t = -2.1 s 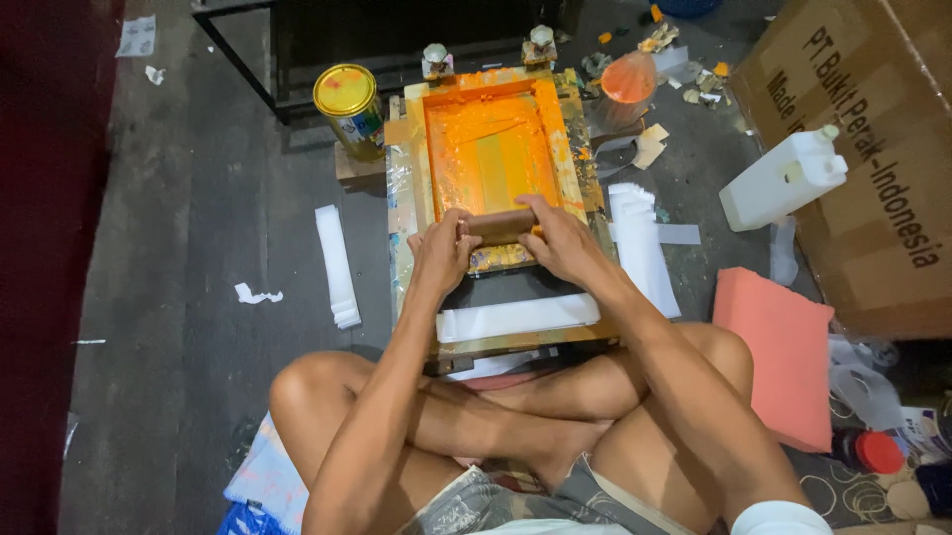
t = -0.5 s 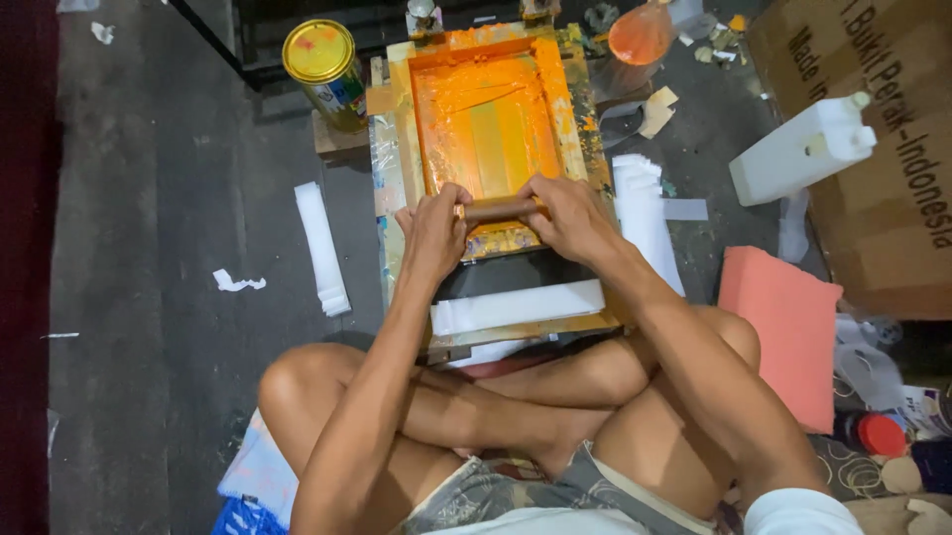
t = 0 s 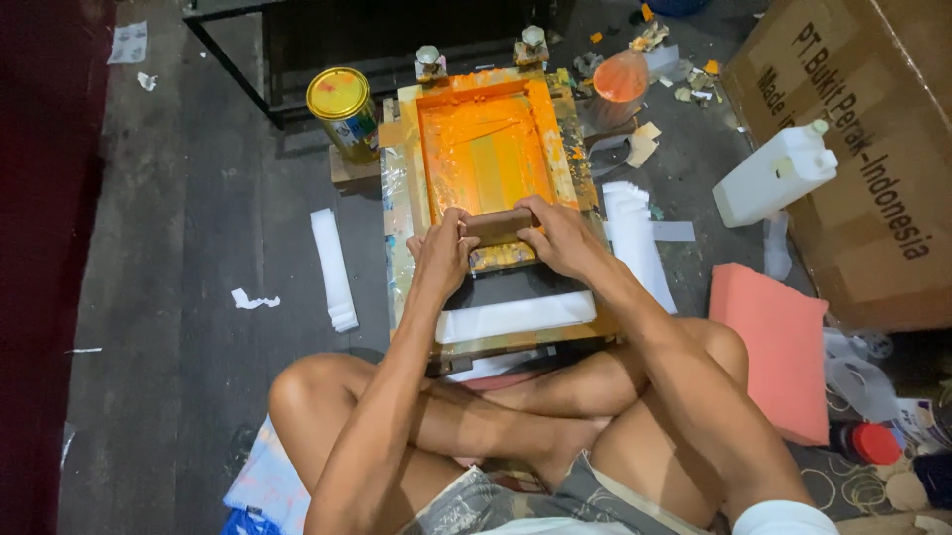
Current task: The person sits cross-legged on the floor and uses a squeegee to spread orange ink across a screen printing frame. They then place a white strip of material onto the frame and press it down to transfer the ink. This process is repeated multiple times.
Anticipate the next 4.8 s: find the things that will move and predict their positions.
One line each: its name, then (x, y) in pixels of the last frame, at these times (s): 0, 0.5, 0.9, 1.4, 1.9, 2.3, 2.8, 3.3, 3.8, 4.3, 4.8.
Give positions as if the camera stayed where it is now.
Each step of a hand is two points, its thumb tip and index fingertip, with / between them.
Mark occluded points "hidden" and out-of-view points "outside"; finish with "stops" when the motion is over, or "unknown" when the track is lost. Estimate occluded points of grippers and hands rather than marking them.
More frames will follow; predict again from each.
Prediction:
wooden squeegee: (498, 226) (496, 216) (485, 168) (489, 174) (501, 232) (524, 206) (563, 194) stops
orange-inked screen printing frame: (486, 166) (486, 166) (486, 166) (486, 166) (486, 166) (486, 166) (486, 166) (486, 169) (485, 160) (487, 121) (486, 120)
translucent white strip: hidden hidden hidden hidden hidden hidden hidden hidden hidden (488, 228) (467, 239)
left hand: (476, 243)/(469, 226) (475, 235)/(467, 210) (461, 184)/(457, 163) (454, 183)/(459, 163) (469, 249)/(472, 233) (485, 252)/(435, 214) (485, 254)/(429, 213) (456, 284)/(418, 225) (431, 268)/(400, 223) (402, 195)/(350, 154) (405, 196)/(353, 154)
right hand: (521, 232)/(516, 210) (521, 223)/(512, 179) (506, 173)/(500, 136) (514, 170)/(505, 158) (530, 235)/(518, 215) (542, 225)/(542, 200) (563, 216)/(579, 203) (527, 255)/(531, 255) (530, 300)/(531, 298) (499, 283)/(501, 267) (499, 287)/(493, 280)

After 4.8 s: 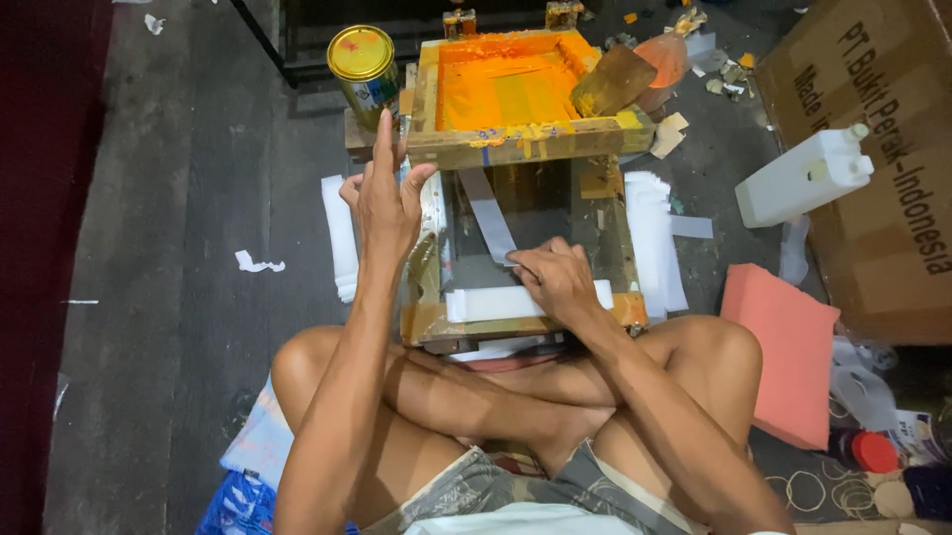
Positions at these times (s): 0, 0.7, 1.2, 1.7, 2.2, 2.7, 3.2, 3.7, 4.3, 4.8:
orange-inked screen printing frame: (518, 94) (511, 146) stops
translucent white strip: (488, 217) (501, 200) (368, 212) (318, 213) (344, 229) stops
translucent white strip: hidden hidden hidden hidden hidden hidden hidden (546, 297) (556, 296) (557, 273)
left hand: (432, 166)/(382, 116) (449, 258)/(416, 207) (356, 208)/(361, 207) (310, 227)/(318, 226) (342, 252)/(341, 259) (334, 249)/(331, 264) (380, 235)/(389, 233) (528, 301)/(529, 280) (545, 294)/(546, 292) (510, 290)/(510, 276)
right hand: (517, 270)/(512, 262) (544, 179)/(547, 158) (376, 250)/(363, 237) (339, 241)/(341, 224) (359, 245)/(357, 236) (360, 255)/(359, 245) (421, 248)/(412, 235) (573, 298)/(574, 273) (570, 298)/(573, 281) (618, 270)/(615, 259)

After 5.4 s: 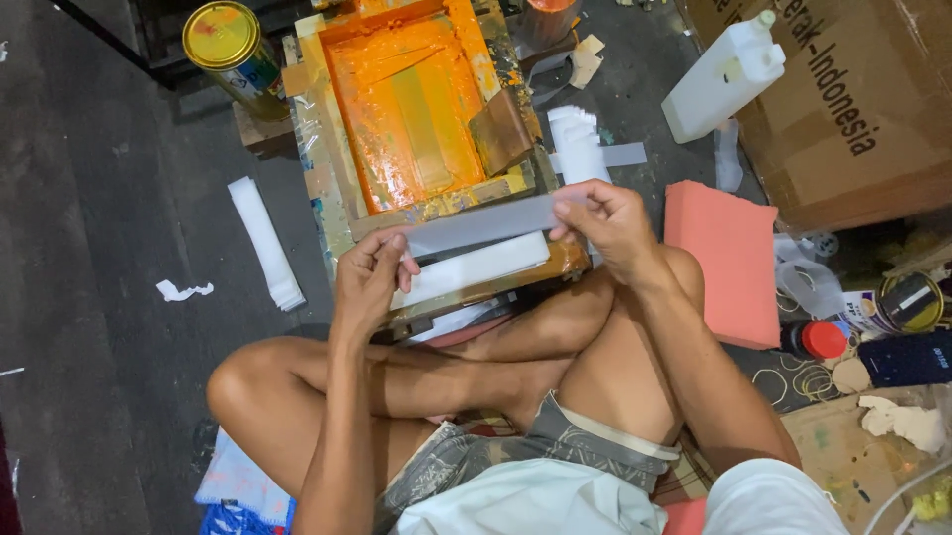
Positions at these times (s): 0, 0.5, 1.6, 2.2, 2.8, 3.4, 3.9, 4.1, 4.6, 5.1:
orange-inked screen printing frame: (415, 110) (415, 110) (415, 110) (415, 110) (411, 114) (399, 60) (396, 26) stops
translucent white strip: (485, 224) (478, 223) (444, 198) (471, 204) (496, 253) (459, 198) (421, 160) stops
left hand: (398, 239)/(414, 227) (392, 249)/(409, 235) (441, 215)/(446, 190) (456, 257)/(472, 258) (380, 246)/(338, 216) (320, 160)/(274, 132) (292, 121)/(253, 88) stops
right hand: (557, 205)/(553, 194) (519, 204)/(508, 234) (451, 248)/(431, 230) (479, 197)/(476, 203) (494, 237)/(483, 230) (475, 187)/(475, 184) (444, 227)/(440, 219) (447, 227)/(444, 219) stops

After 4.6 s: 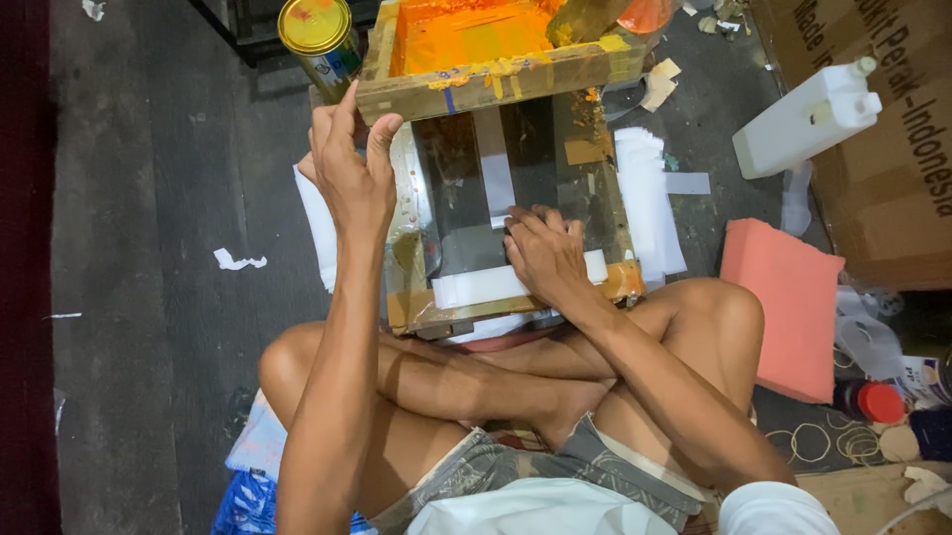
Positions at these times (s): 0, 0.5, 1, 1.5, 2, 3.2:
orange-inked screen printing frame: (494, 36) (492, 36) (493, 39) (492, 39) (491, 39) (493, 118)
left hand: (393, 118)/(358, 81) (393, 119)/(360, 84) (394, 121)/(359, 86) (394, 122)/(359, 86) (394, 122)/(359, 88) (439, 238)/(410, 212)
right hand: (511, 239)/(512, 231) (513, 239)/(511, 228) (512, 242)/(511, 229) (512, 243)/(511, 231) (511, 244)/(513, 231) (534, 263)/(527, 257)

